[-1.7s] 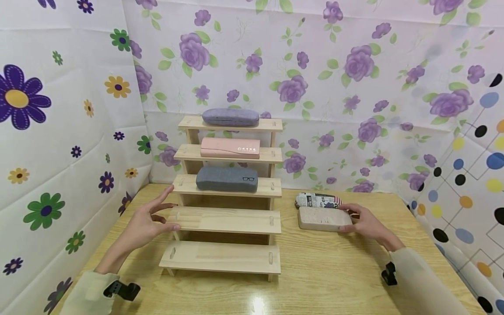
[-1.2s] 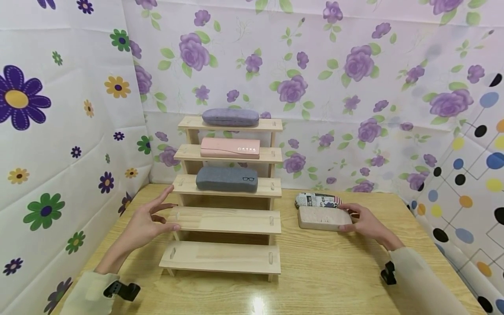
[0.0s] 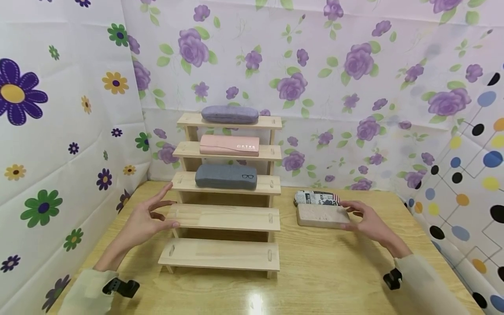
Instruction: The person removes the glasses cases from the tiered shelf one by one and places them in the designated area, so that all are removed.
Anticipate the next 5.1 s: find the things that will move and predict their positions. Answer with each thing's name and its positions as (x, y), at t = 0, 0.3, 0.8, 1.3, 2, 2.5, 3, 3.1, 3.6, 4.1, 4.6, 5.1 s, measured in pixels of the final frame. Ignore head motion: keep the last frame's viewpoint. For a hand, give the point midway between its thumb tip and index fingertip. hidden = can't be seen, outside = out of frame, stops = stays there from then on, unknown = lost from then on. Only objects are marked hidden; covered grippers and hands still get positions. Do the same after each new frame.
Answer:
right hand: (334, 212) (327, 215) (309, 217) (291, 206) (261, 185) (250, 177) (246, 175) stops

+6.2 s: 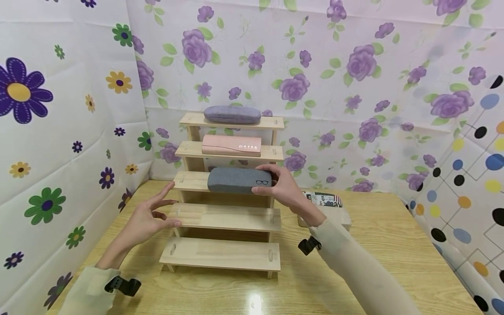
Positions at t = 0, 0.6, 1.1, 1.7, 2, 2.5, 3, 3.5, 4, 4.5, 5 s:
blue-gray glasses case: (239, 181) (244, 182) (253, 186) (266, 194) (274, 198) (293, 209) (313, 216) (331, 225) (336, 233) (335, 236) (332, 237)
right hand: (251, 179) (257, 180) (265, 183) (279, 191) (286, 196) (305, 206) (324, 212) (341, 221) (345, 228) (343, 231) (338, 232)

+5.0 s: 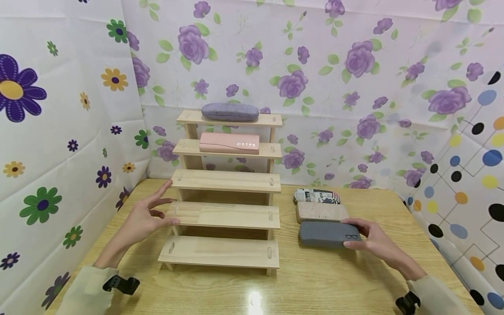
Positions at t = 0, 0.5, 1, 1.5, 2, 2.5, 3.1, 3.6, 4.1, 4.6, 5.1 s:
right hand: (337, 229) (335, 227) (335, 229) (334, 231) (335, 230) (335, 230) (335, 230) (336, 229) (334, 226) (318, 224) (301, 212)

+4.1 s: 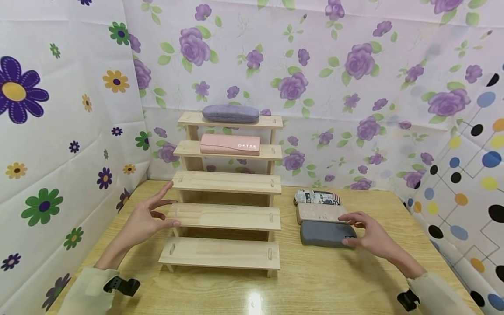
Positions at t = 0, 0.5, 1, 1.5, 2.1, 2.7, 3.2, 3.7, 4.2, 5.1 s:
right hand: (334, 227) (318, 225) (301, 213) (280, 182) (259, 150) (245, 144) (247, 146) stops

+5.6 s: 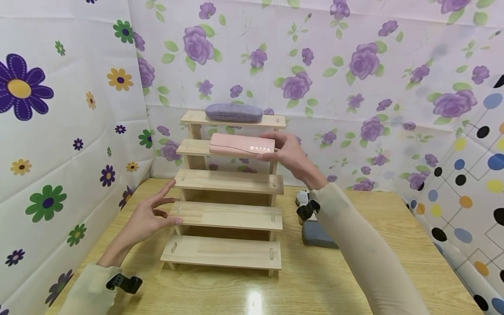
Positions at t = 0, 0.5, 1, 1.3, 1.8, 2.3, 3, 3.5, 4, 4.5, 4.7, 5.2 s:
pink glasses case: (242, 147) (248, 151) (257, 160) (260, 168) (270, 182) (280, 195) (301, 209) (316, 220) (334, 232) (340, 250) (340, 255) (339, 258)
right hand: (256, 147) (262, 152) (271, 161) (274, 168) (284, 181) (294, 194) (315, 209) (330, 218) (346, 229) (350, 246) (350, 250) (348, 252)

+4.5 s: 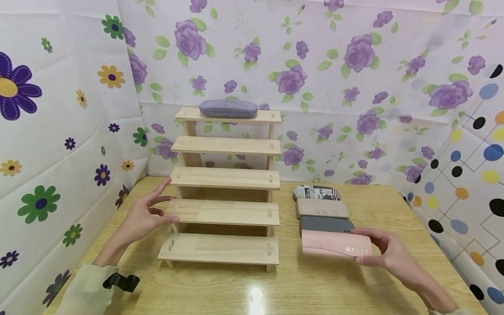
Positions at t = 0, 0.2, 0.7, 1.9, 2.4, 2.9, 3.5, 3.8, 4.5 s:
right hand: (347, 240) (347, 245) (345, 247) (342, 251) (342, 254) (347, 255) (347, 254) (347, 252) (345, 245)

